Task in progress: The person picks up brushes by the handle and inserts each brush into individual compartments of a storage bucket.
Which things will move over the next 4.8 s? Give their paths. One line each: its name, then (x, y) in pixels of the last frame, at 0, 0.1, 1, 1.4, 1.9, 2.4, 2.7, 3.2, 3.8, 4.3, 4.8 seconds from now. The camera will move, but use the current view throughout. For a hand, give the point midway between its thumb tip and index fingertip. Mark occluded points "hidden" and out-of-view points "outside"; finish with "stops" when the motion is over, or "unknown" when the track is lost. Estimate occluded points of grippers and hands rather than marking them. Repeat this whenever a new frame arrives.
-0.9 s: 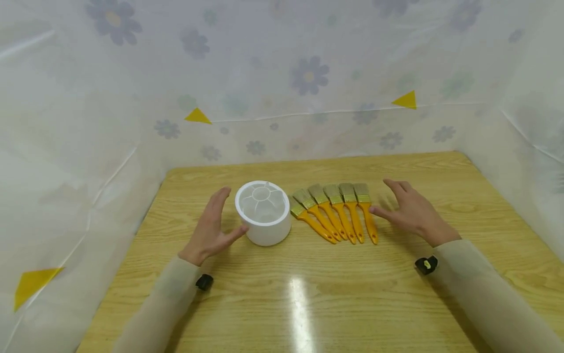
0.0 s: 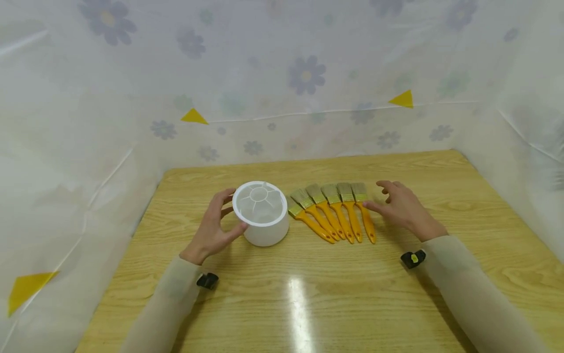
right hand: (373, 193) (373, 193) (370, 195) (368, 200) (367, 202) (365, 205) (366, 206) (369, 205) (372, 204) stops

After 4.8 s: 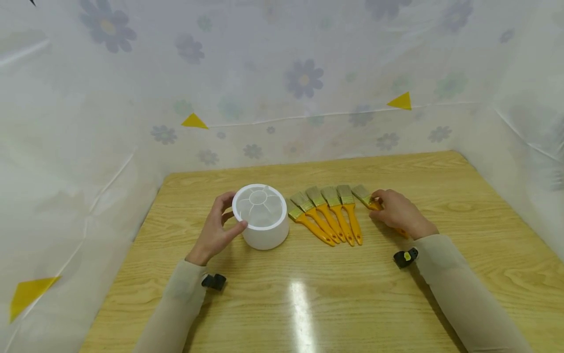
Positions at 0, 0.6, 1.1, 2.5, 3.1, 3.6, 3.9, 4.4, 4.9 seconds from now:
paintbrush with orange handle: (373, 206) (373, 204) (373, 203) (372, 203) (372, 202) (372, 201) (372, 200) (373, 196) (373, 193)
right hand: (374, 205) (372, 202) (372, 202) (373, 202) (374, 202) (374, 200) (375, 199) (373, 193) (372, 192)

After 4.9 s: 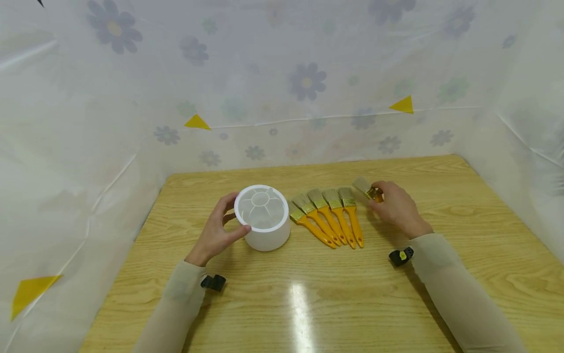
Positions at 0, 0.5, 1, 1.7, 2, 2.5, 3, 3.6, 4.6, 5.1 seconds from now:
paintbrush with orange handle: (375, 196) (374, 195) (372, 195) (367, 194) (365, 194) (360, 195) (354, 193) (344, 191) (321, 190) (313, 190)
right hand: (373, 194) (373, 193) (370, 193) (365, 190) (362, 190) (358, 191) (350, 189) (340, 186) (317, 185) (310, 185)

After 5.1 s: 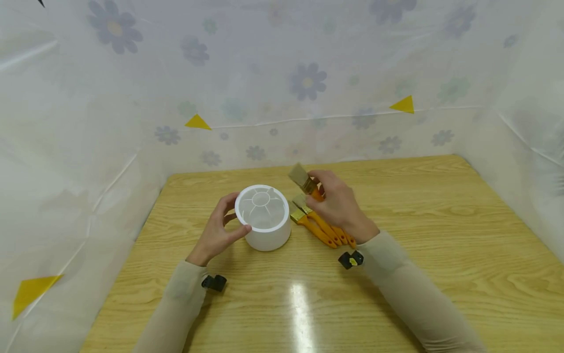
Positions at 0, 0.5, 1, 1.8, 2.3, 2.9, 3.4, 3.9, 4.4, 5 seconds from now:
paintbrush with orange handle: (314, 190) (307, 191) (301, 191) (293, 191) (288, 191) (280, 186) (276, 186) (272, 186) (269, 186) (270, 195)
right hand: (310, 185) (303, 187) (298, 186) (288, 183) (283, 184) (276, 181) (271, 180) (268, 180) (265, 180) (266, 187)

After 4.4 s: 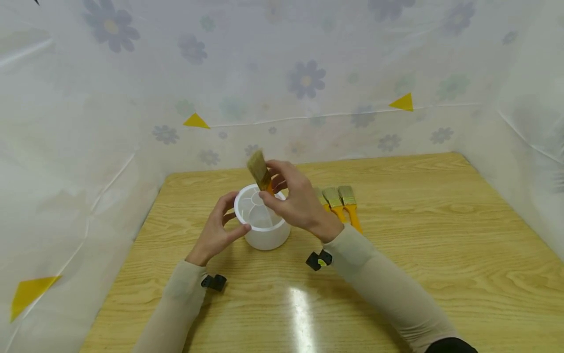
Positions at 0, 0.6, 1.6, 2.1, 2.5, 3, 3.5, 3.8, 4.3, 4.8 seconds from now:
paintbrush with orange handle: (268, 185) (270, 194) (272, 200) (273, 202) (273, 204) (274, 205) (273, 205) (274, 205) (274, 208) (270, 211)
right hand: (264, 179) (265, 186) (268, 194) (269, 195) (269, 197) (270, 198) (271, 199) (271, 200) (278, 199) (290, 196)

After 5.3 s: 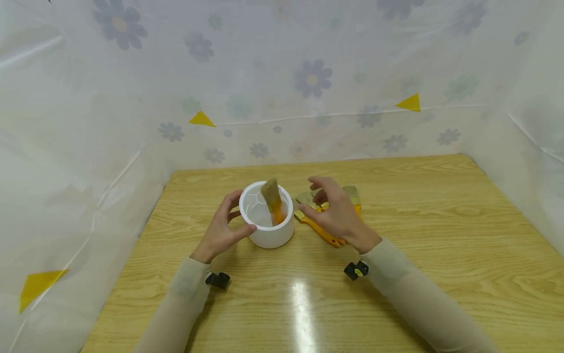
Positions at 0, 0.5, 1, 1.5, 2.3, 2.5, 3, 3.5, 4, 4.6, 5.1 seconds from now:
right hand: (306, 194) (317, 191) (327, 190) (337, 190) (346, 192) (348, 192) (353, 197) (353, 202) (354, 206) (355, 209) (359, 209)

